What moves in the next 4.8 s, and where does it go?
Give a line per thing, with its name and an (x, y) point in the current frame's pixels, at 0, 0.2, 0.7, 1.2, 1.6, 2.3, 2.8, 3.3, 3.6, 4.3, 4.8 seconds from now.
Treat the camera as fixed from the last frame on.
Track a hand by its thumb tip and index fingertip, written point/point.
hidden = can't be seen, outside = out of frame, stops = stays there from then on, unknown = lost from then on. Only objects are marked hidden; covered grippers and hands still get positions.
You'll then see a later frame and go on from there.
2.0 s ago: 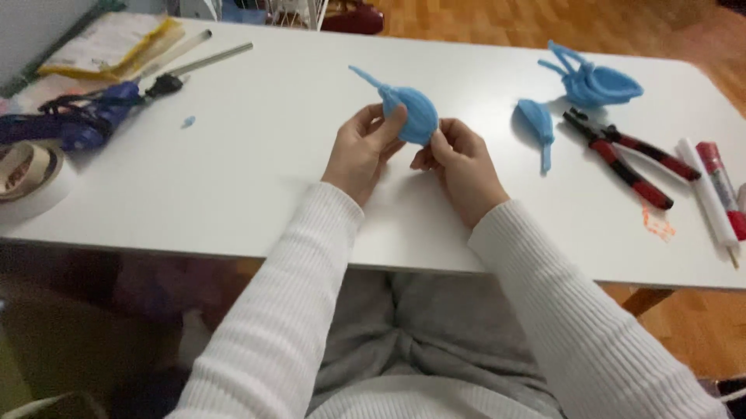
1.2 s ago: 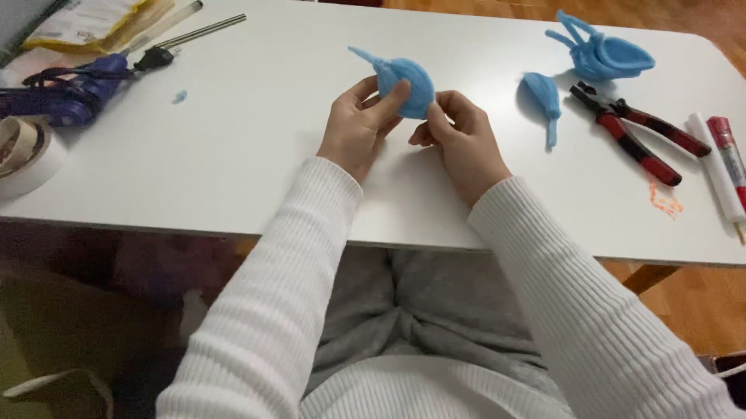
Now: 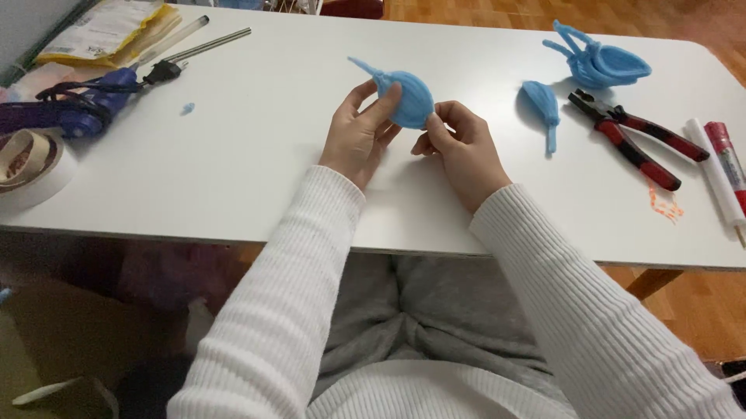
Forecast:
left hand: (396, 87)/(386, 80) (396, 90)/(380, 80) (431, 101)/(403, 80) (413, 89)/(381, 77) (405, 85)/(376, 76) (396, 81)/(377, 78) (396, 78)/(381, 77) (392, 77)/(379, 75) (393, 78)/(378, 75) (384, 82)/(374, 76) (384, 80)/(380, 77)

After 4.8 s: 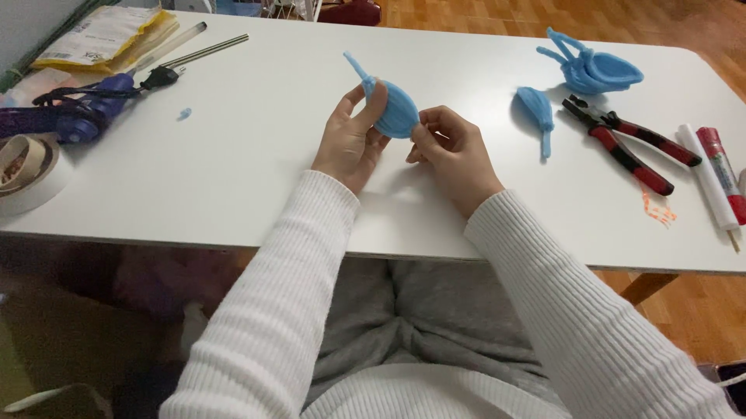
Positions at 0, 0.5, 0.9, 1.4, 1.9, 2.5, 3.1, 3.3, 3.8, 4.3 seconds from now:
left hand: (380, 86)/(377, 83) (385, 79)/(374, 80) (379, 80)/(369, 80) (378, 78)/(370, 80) (381, 79)/(374, 80) (375, 84)/(369, 85) (382, 83)/(384, 92) (381, 85)/(384, 96) (379, 85)/(385, 97) (389, 87)/(393, 99)
right hand: (414, 127)/(410, 128) (413, 127)/(409, 127) (412, 125)/(408, 126) (412, 126)/(408, 126) (413, 124)/(408, 123) (424, 120)/(413, 124) (424, 118)/(415, 122) (423, 118)/(415, 122) (423, 119)/(416, 124) (431, 114)/(423, 118)

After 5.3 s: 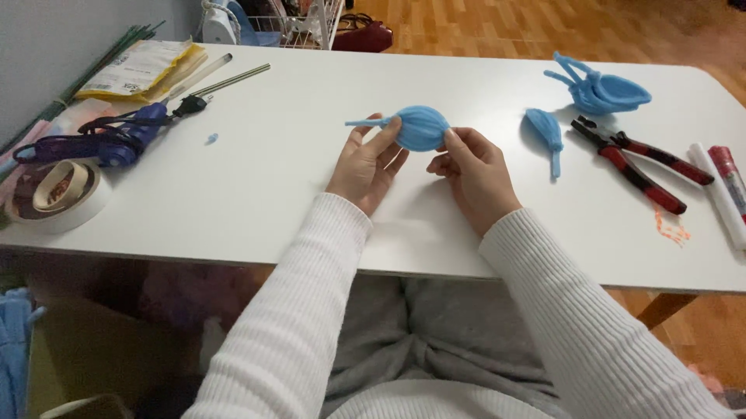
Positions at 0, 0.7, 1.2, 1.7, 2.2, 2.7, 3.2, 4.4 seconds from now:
left hand: (402, 119)/(380, 116) (399, 117)/(388, 115) (416, 126)/(408, 118) (435, 137)/(416, 116) (429, 131)/(415, 116) (411, 118)/(400, 112) (390, 106)/(399, 112) (430, 130)/(418, 122)
right hand: (446, 132)/(435, 134) (438, 136)/(428, 140) (440, 135)/(430, 141) (442, 137)/(433, 142) (434, 144)/(426, 144) (436, 139)/(429, 145) stops

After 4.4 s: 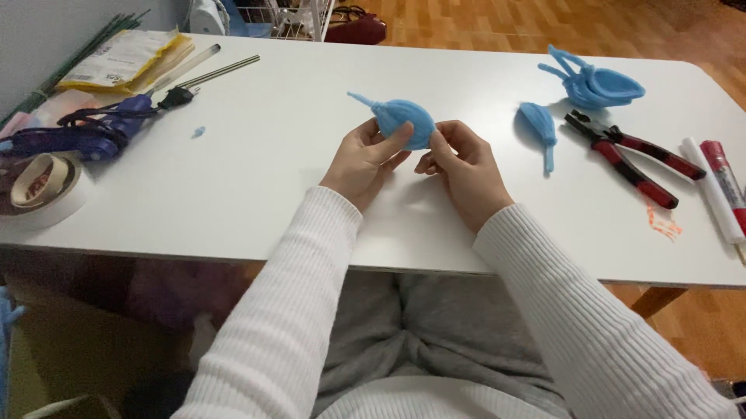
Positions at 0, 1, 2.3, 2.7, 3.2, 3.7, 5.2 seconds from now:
left hand: (422, 124)/(409, 117) (395, 107)/(384, 111) (381, 105)/(375, 108) (392, 106)/(383, 111) (404, 113)/(378, 104) (416, 113)/(378, 104) (381, 107)/(371, 108)

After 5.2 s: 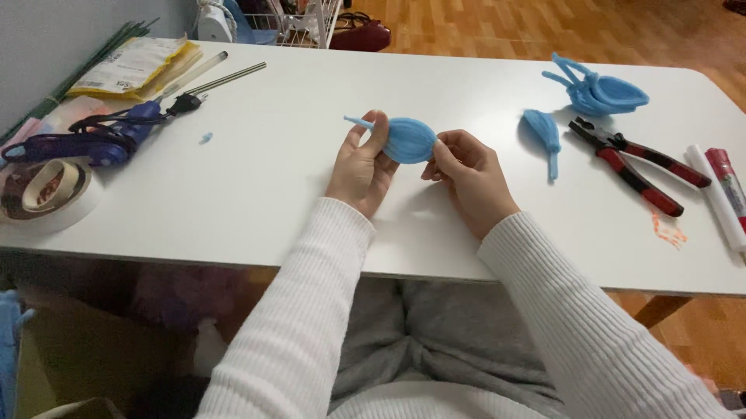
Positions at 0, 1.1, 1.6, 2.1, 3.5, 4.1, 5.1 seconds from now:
left hand: (386, 113)/(376, 114) (401, 114)/(392, 110) (402, 117)/(390, 110) (390, 113)/(379, 111) (392, 114)/(388, 114) (403, 114)/(396, 112) (399, 110)/(397, 109)

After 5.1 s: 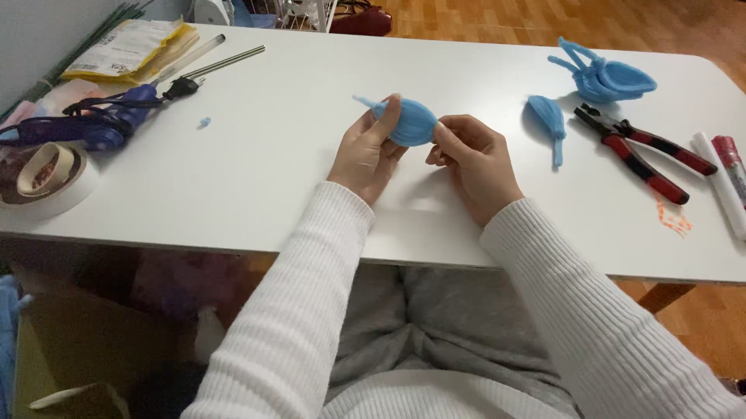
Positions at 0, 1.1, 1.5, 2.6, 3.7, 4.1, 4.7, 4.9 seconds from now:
left hand: (402, 95)/(400, 95) (387, 93)/(383, 94) (397, 92)/(395, 93) (419, 102)/(409, 94) (419, 106)/(402, 95) (419, 102)/(402, 91) (401, 95)/(393, 92) (402, 97)/(395, 93)

